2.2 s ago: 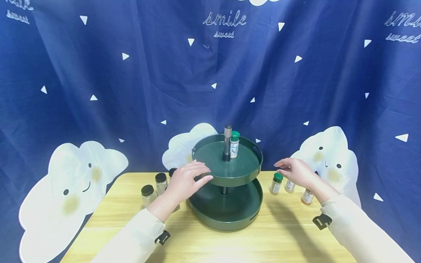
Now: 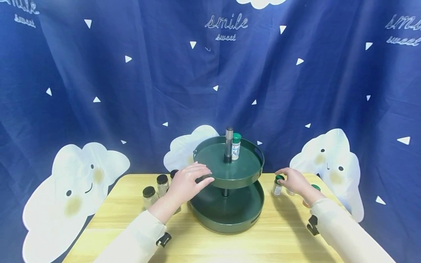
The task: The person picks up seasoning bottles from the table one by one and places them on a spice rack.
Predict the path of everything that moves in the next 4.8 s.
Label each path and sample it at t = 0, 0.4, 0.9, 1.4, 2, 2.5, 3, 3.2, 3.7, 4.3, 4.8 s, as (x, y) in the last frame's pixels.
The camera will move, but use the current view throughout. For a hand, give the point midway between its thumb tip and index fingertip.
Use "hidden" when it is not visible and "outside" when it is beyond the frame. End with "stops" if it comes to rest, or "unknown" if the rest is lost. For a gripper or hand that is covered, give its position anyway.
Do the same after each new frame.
green-capped seasoning bottle: (278, 186) (278, 186) (278, 185) (278, 186) (278, 186) (278, 188) (277, 188) (277, 188) (278, 185) (279, 179) (278, 175)
right hand: (276, 179) (275, 179) (275, 180) (275, 180) (275, 181) (275, 182) (275, 181) (275, 181) (276, 177) (276, 170) (276, 167)

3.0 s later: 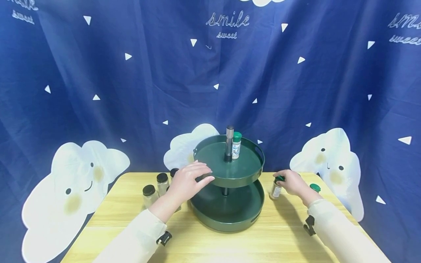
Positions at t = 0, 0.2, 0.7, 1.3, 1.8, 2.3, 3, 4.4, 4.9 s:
green-capped seasoning bottle: (277, 188) (277, 187) (278, 184) (279, 178) (279, 174) (277, 168) (277, 160) (273, 144) (271, 139)
right hand: (275, 181) (275, 180) (276, 176) (277, 170) (277, 166) (276, 160) (277, 152) (274, 135) (270, 131)

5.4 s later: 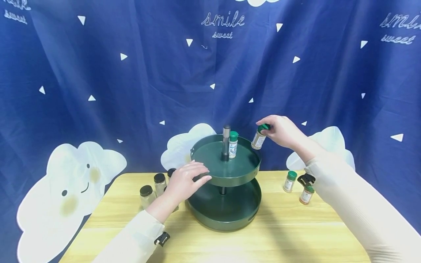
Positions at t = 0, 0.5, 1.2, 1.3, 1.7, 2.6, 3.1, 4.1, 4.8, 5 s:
green-capped seasoning bottle: (260, 137) (252, 135) (245, 136) (245, 137) (243, 139) stops
right hand: (260, 128) (252, 126) (245, 128) (244, 128) (241, 130) stops

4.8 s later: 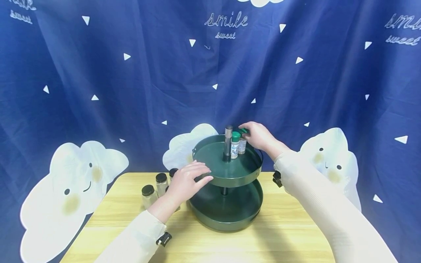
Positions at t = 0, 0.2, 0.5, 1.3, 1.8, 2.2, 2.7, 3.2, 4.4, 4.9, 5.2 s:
right hand: (241, 131) (241, 131) (243, 132) (247, 136) (250, 139) (253, 142) (258, 146) (263, 150) (271, 157) (278, 160) (280, 162)

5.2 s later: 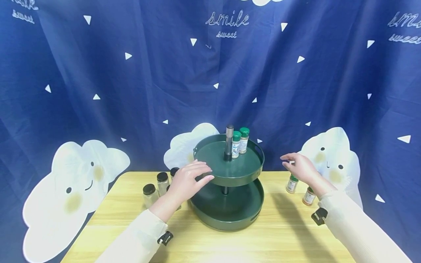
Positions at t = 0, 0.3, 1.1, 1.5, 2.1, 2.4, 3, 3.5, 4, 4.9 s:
right hand: (282, 161) (284, 162) (287, 166) (289, 168) (290, 172) (290, 173) (291, 174) (291, 176) (291, 177) (289, 179)

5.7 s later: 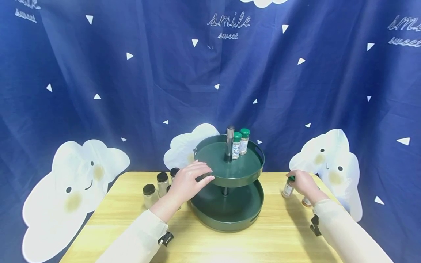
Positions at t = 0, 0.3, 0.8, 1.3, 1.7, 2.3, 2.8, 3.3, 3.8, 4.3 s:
green-capped seasoning bottle: (289, 187) (288, 186) (290, 184) (289, 181) (289, 177) (289, 171) (289, 165) (288, 160) (286, 155) (283, 149)
right hand: (289, 181) (289, 180) (290, 178) (290, 174) (289, 170) (289, 163) (288, 158) (287, 152) (286, 146) (283, 140)

